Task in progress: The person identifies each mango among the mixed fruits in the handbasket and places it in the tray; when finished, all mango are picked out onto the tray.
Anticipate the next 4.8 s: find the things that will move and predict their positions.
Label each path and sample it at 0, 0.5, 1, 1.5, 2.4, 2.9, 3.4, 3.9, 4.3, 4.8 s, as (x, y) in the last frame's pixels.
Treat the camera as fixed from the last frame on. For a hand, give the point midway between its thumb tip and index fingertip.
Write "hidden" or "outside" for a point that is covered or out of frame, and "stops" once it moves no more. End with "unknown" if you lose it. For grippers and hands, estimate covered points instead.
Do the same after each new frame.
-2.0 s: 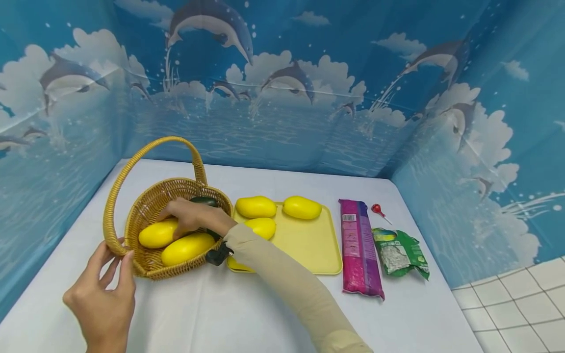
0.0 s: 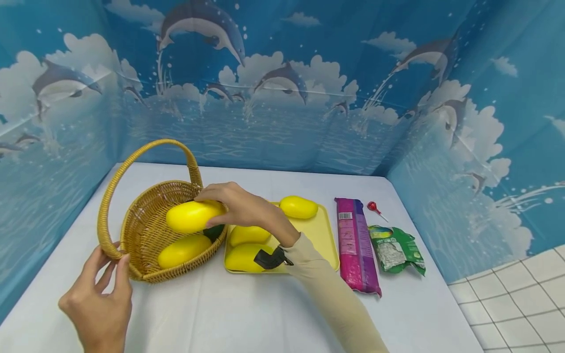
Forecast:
yellow mango: (194, 217) (235, 207) (270, 209) (297, 224) stops
right hand: (207, 215) (248, 206) (285, 208) (312, 224) (309, 226) (311, 226) (312, 224) (293, 206) (240, 208) (196, 229)

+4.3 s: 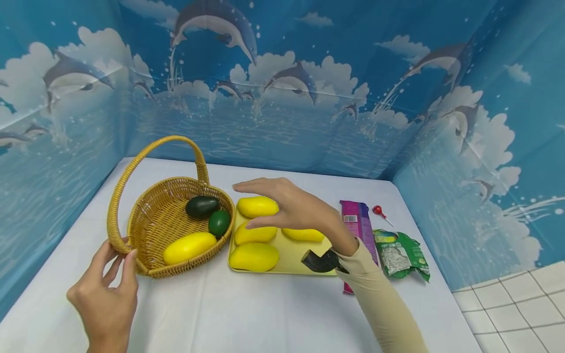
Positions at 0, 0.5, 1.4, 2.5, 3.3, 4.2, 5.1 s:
yellow mango: (189, 248) (189, 248) (188, 247) (189, 234) (218, 216) (293, 224) (306, 252)
right hand: (249, 208) (203, 227) (189, 242) (190, 231) (226, 212) (302, 222) (314, 249)

